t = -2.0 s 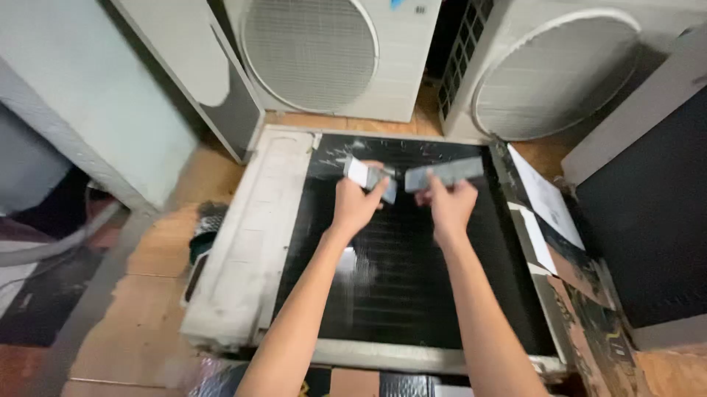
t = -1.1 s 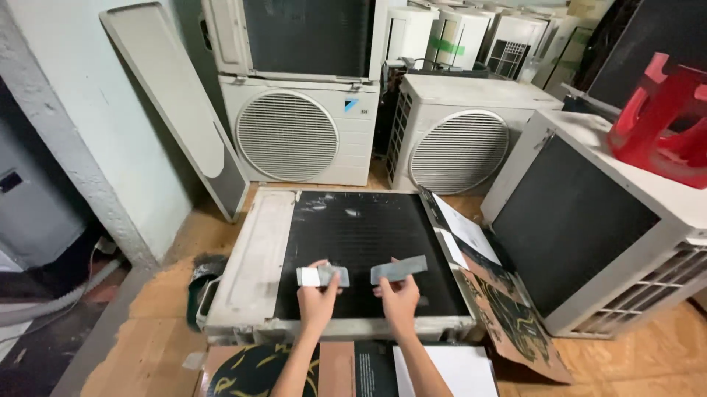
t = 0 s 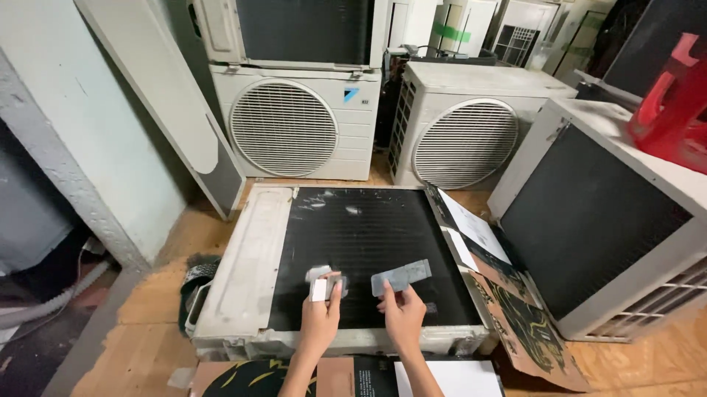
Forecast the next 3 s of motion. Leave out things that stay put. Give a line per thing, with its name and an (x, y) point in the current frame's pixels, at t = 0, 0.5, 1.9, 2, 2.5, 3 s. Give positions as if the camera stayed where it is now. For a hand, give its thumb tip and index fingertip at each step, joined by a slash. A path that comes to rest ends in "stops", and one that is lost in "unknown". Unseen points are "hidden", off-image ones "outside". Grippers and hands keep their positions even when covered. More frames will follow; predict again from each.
gray metal strip with white label: (328, 288) (334, 292) (350, 314) (346, 314) (346, 298) (363, 292)
plain gray metal strip: (401, 277) (400, 279) (382, 307) (383, 304) (388, 289) (387, 275)
left hand: (338, 285)/(342, 278) (342, 293)/(346, 280) (341, 311)/(356, 291) (342, 321)/(356, 292) (345, 303)/(349, 289) (344, 299)/(349, 295)
right hand: (387, 284)/(384, 296) (384, 286)/(383, 303) (383, 314)/(367, 301) (381, 309)/(369, 301) (390, 300)/(389, 277) (388, 298)/(394, 273)

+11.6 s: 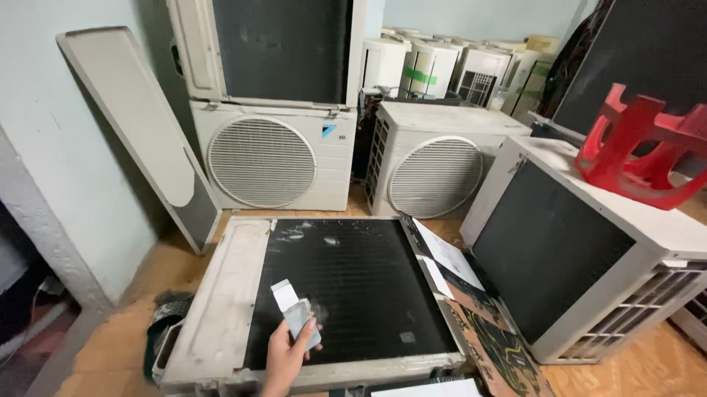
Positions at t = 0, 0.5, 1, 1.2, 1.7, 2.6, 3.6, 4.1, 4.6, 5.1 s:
gray metal strip with white label: (296, 313) (292, 315) (293, 318) (279, 314) (285, 335) (298, 334) (317, 334) (324, 335) stops
plain gray metal strip: hidden hidden outside (374, 392) (394, 327) (387, 333) (396, 313) (374, 325) (369, 329) (369, 331)
left hand: (312, 321)/(315, 317) (312, 325)/(312, 321) (314, 335)/(309, 325) (304, 331)/(304, 313) (309, 329)/(312, 325) (329, 345)/(318, 321) (340, 352)/(330, 321) (342, 353)/(326, 313) (342, 358)/(326, 313) (343, 357)/(332, 317)

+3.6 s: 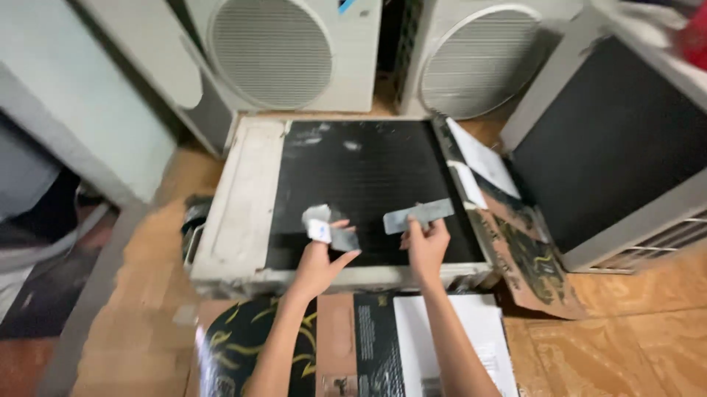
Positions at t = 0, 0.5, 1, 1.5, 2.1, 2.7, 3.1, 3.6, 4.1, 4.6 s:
gray metal strip with white label: (334, 235) (341, 236) (341, 235) (343, 235) (341, 233) (352, 224) stops
plain gray metal strip: (419, 215) (394, 227) (388, 231) stops
left hand: (357, 253)/(347, 222) (359, 254)/(342, 215) (359, 258)/(343, 215) (360, 257)/(349, 218) (358, 245)/(350, 218) (363, 245)/(353, 228) (359, 238)/(352, 223) (344, 233)/(346, 218) (350, 241)/(351, 225) (351, 243)/(351, 226)
right hand: (409, 217)/(414, 222) (390, 235)/(385, 214) (383, 235)/(376, 224) stops

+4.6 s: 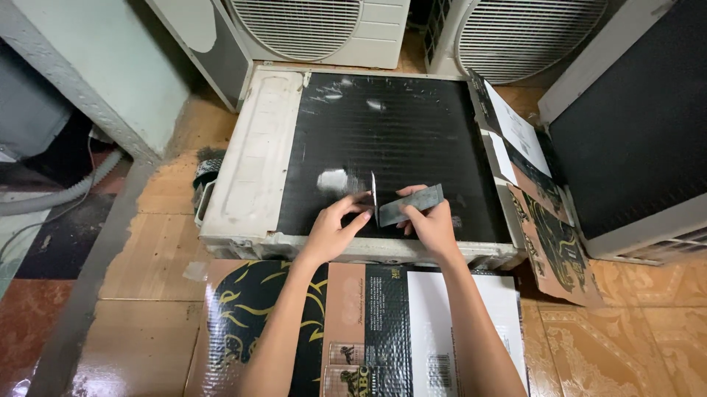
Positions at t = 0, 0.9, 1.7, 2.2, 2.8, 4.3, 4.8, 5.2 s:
plain gray metal strip: (411, 204) (410, 206) (422, 203) (426, 198) (417, 200) (408, 203) stops
left hand: (370, 212)/(371, 194) (372, 221)/(376, 195) (382, 234)/(379, 194) (382, 228)/(379, 199) (381, 221)/(376, 189) (380, 226)/(374, 187) (379, 222)/(372, 190) (380, 213)/(374, 191)
right hand: (403, 207)/(398, 196) (402, 209)/(397, 200) (416, 207)/(410, 189) (418, 211)/(422, 174) (414, 209)/(409, 182) (405, 208)/(403, 186) (408, 209)/(402, 189) (398, 203)/(391, 199)

